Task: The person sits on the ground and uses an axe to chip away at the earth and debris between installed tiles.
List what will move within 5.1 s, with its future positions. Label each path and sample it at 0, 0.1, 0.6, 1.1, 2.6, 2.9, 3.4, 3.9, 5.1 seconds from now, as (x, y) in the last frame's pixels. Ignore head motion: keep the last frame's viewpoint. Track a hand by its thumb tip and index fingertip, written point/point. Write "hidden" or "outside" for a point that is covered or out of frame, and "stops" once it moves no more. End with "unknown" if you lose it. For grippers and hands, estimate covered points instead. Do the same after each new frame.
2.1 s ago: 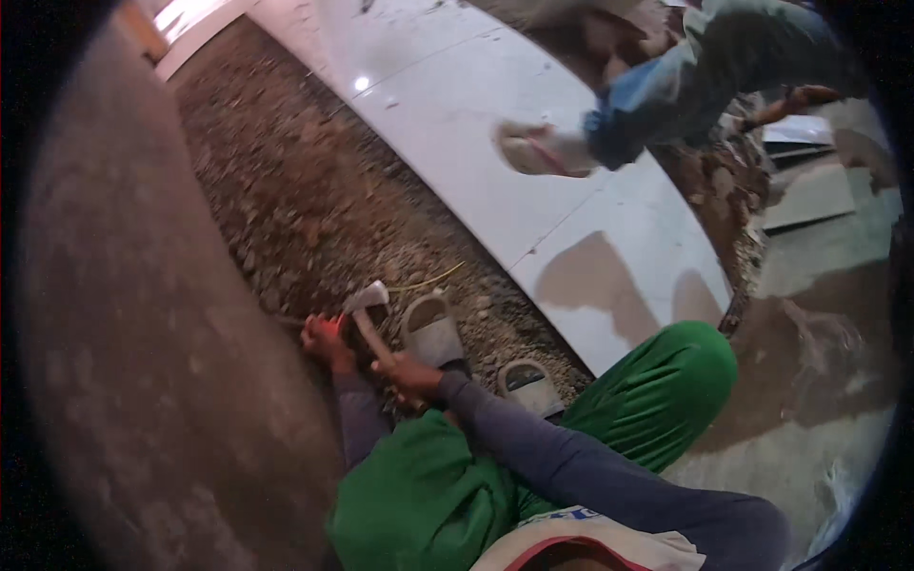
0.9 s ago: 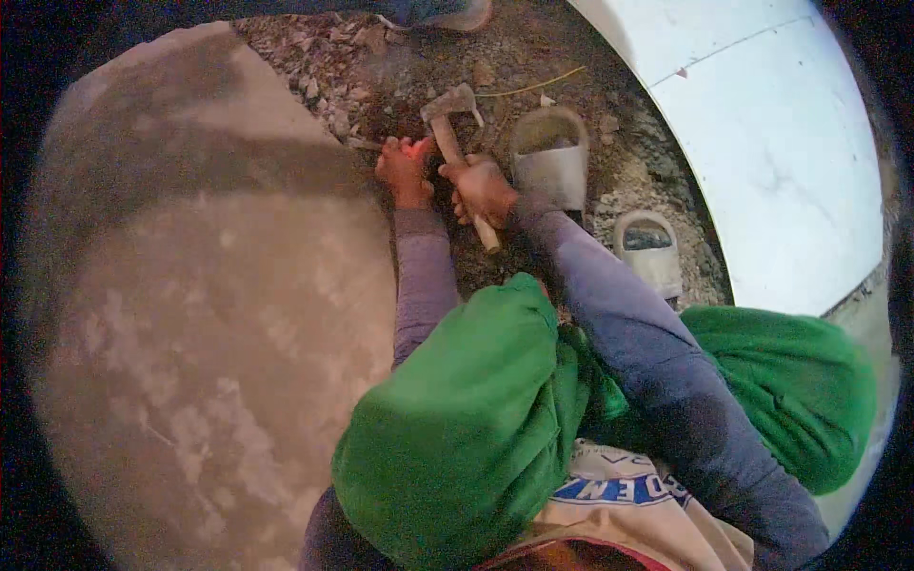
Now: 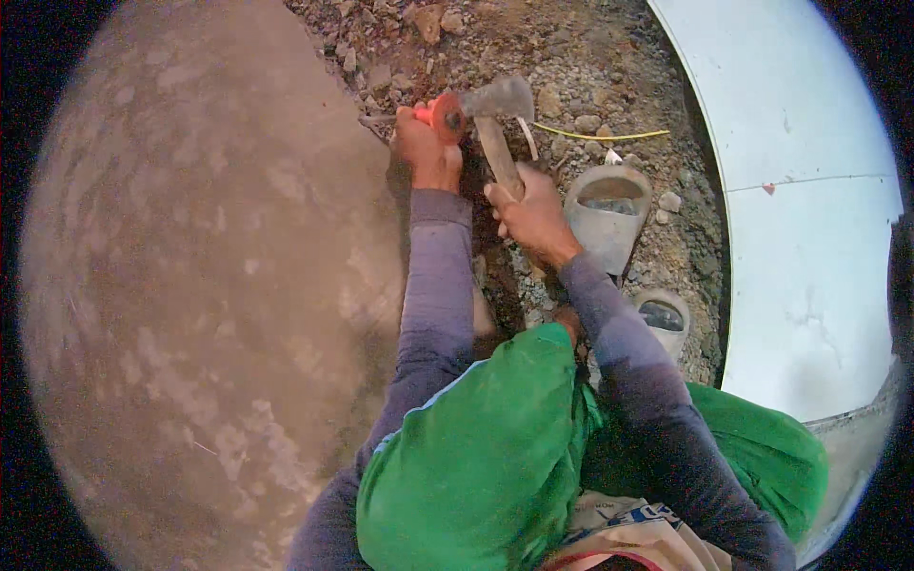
small axe with wooden handle: (497, 151) (506, 130) (463, 91) (476, 90) (536, 85) (543, 89) (506, 84) (551, 95) (544, 77)
chisel with orange grip and guard: (424, 116) (441, 104) (428, 75) (434, 89) (527, 163) (510, 154) (369, 128) (415, 118) (492, 159)
left hand: (412, 107)/(417, 105) (438, 93)/(442, 92) (416, 55)/(434, 45) (425, 78)/(433, 69) (488, 148)/(484, 154) (541, 162)/(519, 159) (378, 122)/(395, 129) (426, 104)/(444, 115) outside/(350, 8)
right hand: (487, 188)/(495, 187) (498, 165)/(508, 164) (460, 122)/(471, 136) (469, 106)/(487, 124) (531, 99)/(542, 132) (538, 99)/(546, 138) (507, 93)/(522, 128) (549, 100)/(568, 132) (555, 99)/(564, 134)

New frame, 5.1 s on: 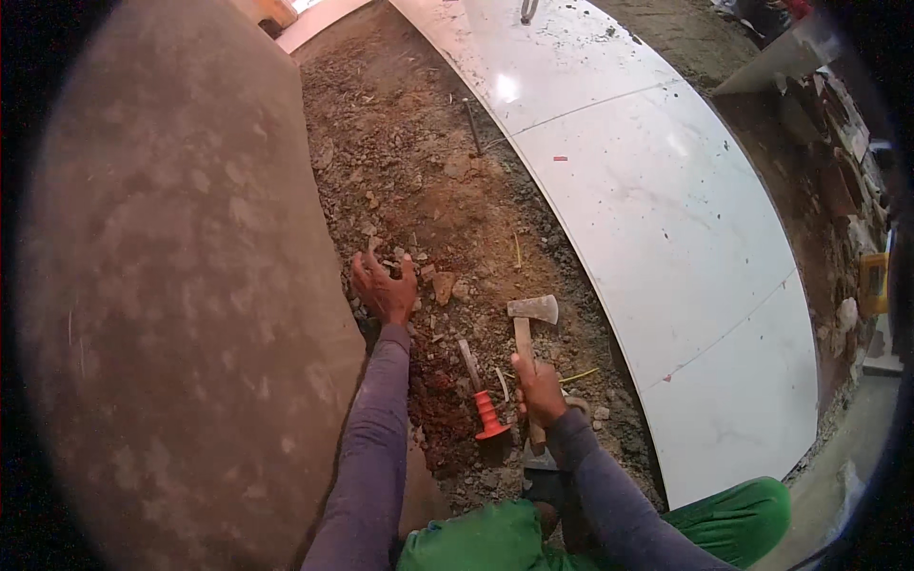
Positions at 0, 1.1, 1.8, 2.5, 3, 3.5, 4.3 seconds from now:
small axe with wooden handle: (526, 347) (519, 344) (525, 348) (505, 344) (507, 341) (519, 368) (519, 368)
handful of rubble pieces: (396, 270) (371, 274) (429, 285) (419, 291) (439, 288) (425, 296) (433, 301)
left hand: (407, 255)/(371, 248) (384, 264)/(368, 257) (458, 288)/(426, 264) (432, 286)/(411, 274) (450, 285)/(437, 274) (434, 293)/(421, 290) (445, 299)/(433, 292)
right hand: (519, 358)/(520, 383) (510, 359)/(516, 379) (516, 358)/(522, 380) (497, 361)/(501, 387) (496, 379)/(509, 377) (693, 387)/(706, 379) (740, 458)/(729, 469)

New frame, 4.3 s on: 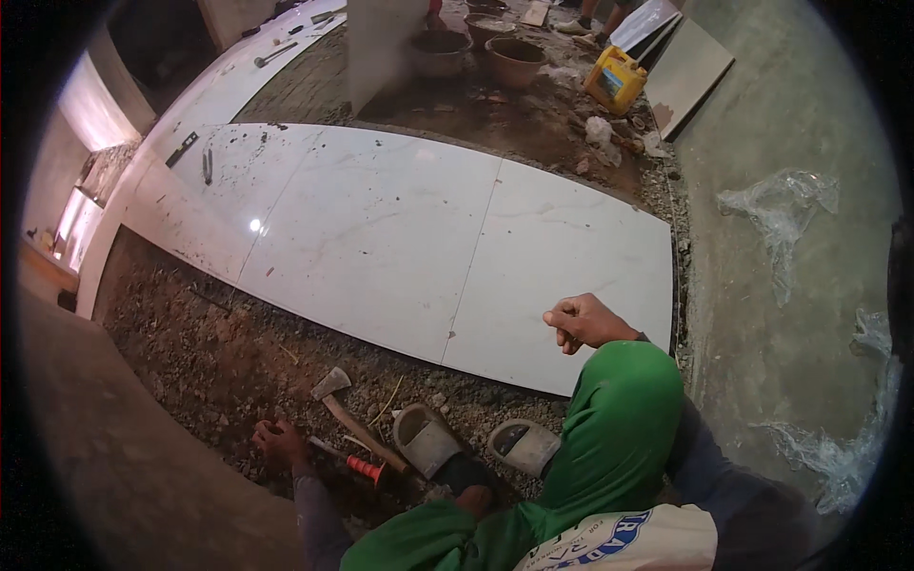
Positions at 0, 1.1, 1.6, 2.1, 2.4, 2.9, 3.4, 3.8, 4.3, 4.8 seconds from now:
chisel with orange grip and guard: (353, 463) (353, 463) (353, 463) (353, 463) (353, 463) (343, 463) (343, 484) (341, 494) (369, 492) (330, 482)
left hand: (280, 423)/(269, 425) (574, 106)/(558, 98) (306, 406)/(297, 427) (425, 408)/(418, 410) (517, 476)/(525, 486) (348, 456)/(342, 470) (336, 479)/(346, 481) (323, 488)/(339, 488) (345, 491)/(353, 479) (320, 486)/(324, 477)
right hand: (548, 316)/(558, 330) (525, 358)/(528, 371) (527, 295)/(531, 302) (523, 284)/(529, 289) (522, 288)/(528, 291) (505, 292)/(511, 296) (428, 398)/(425, 393) (380, 457)/(395, 440) (371, 433)/(380, 443) (373, 442)/(384, 442)

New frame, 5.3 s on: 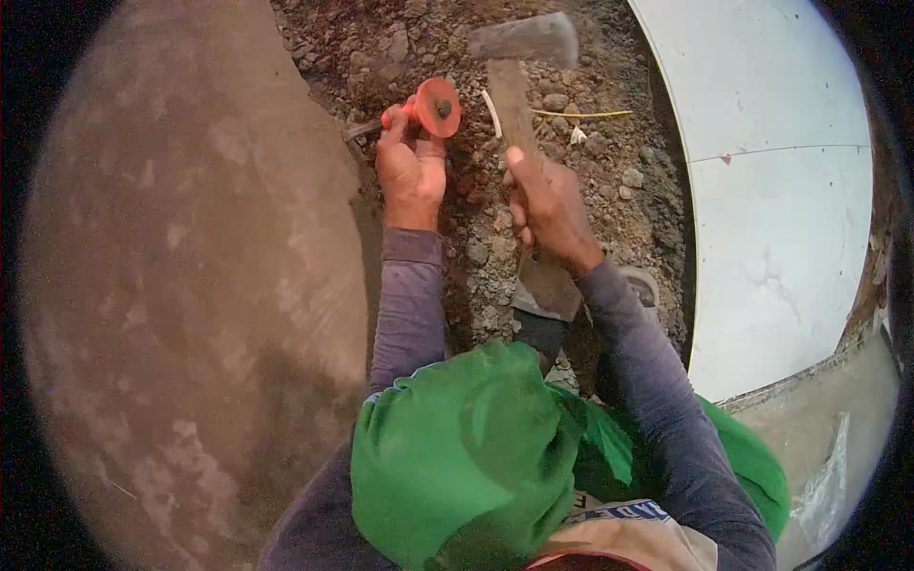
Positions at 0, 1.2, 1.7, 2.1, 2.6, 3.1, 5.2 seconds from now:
small axe with wooden handle: (514, 114) (460, 133) (437, 154) (555, 76) (564, 91) (817, 155) (480, 144)
chisel with orange grip and guard: (414, 111) (401, 102) (368, 118) (350, 142) (410, 136) (405, 116) (410, 125)
left hand: (400, 112)/(399, 112) (384, 98)/(388, 97) (351, 111)/(358, 95) (330, 140)/(339, 122) (402, 126)/(408, 128) (396, 111)/(398, 108) (390, 122)/(397, 117)
right hand: (512, 152)/(514, 192) (473, 178)/(473, 187) (450, 194)/(467, 213) (551, 115)/(556, 166) (558, 121)/(564, 172) (776, 136)/(725, 122) (520, 190)/(514, 183)

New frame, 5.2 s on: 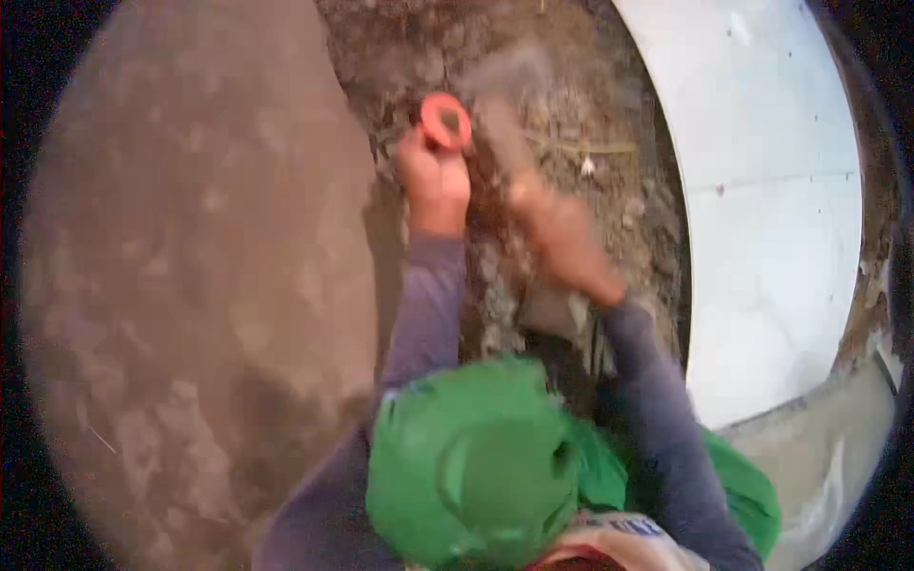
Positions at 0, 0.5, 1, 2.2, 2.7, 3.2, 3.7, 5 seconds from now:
small axe with wooden handle: (507, 140) (487, 169) (500, 169) (780, 190) (507, 150) (498, 131) (497, 123) (499, 144)
chisel with orange grip and guard: (437, 127) (419, 147) (414, 170) (443, 115) (444, 120) (442, 128) (437, 137) (441, 107)
left hand: (419, 122)/(426, 118) (404, 132)/(414, 122) (394, 153)/(408, 132) (428, 105)/(437, 97) (440, 101)/(450, 99) (425, 112)/(439, 108) (430, 116)/(435, 110) (429, 94)/(430, 97)
right hand: (538, 189)/(532, 185) (499, 227)/(500, 235) (501, 223)/(509, 238) (743, 167)/(702, 183) (508, 199)/(508, 225) (513, 175)/(512, 192) (517, 182)/(524, 198) (508, 190)/(507, 201)

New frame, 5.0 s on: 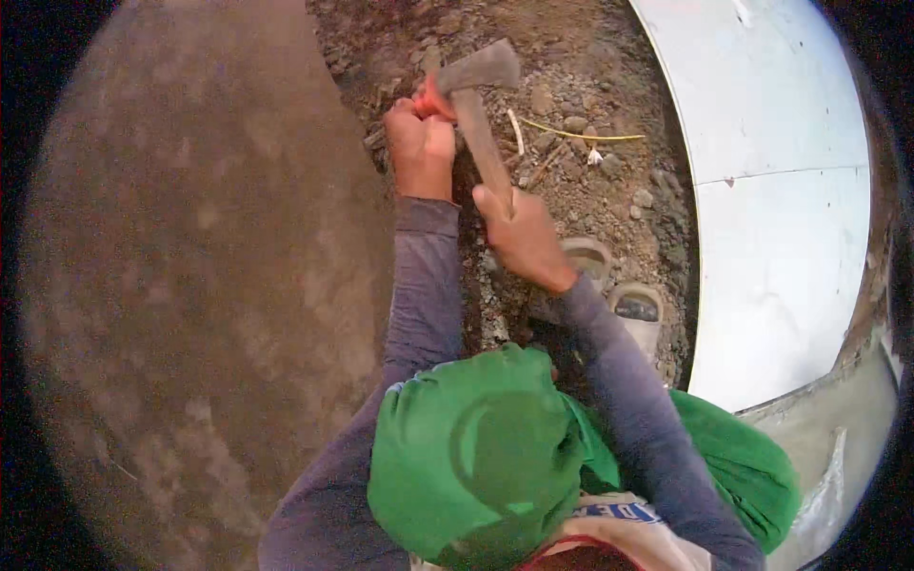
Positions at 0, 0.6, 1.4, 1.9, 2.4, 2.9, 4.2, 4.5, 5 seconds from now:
small axe with wooden handle: (481, 143) (621, 56) (461, 174) (605, 94) (630, 69) (590, 66) (477, 111) (732, 104) (505, 95)
chisel with orange grip and guard: (423, 106) (401, 105) (361, 119) (427, 122) (415, 110) (413, 87) (406, 90) (411, 81) (425, 86)
left hand: (410, 94)/(412, 97) (376, 98)/(381, 100) (334, 113)/(343, 95) (413, 105)/(424, 106) (394, 98)/(402, 101) (393, 83)/(398, 86) (385, 82)/(395, 80) (388, 77)/(390, 67) (402, 83)/(407, 72)
right hand: (492, 188)/(492, 197) (607, 100)/(587, 126) (473, 212)/(492, 221) (581, 126)/(584, 131) (629, 100)/(599, 131) (581, 102)/(546, 143) (486, 158)/(483, 174) (644, 117)/(614, 98) (487, 159)/(495, 162)

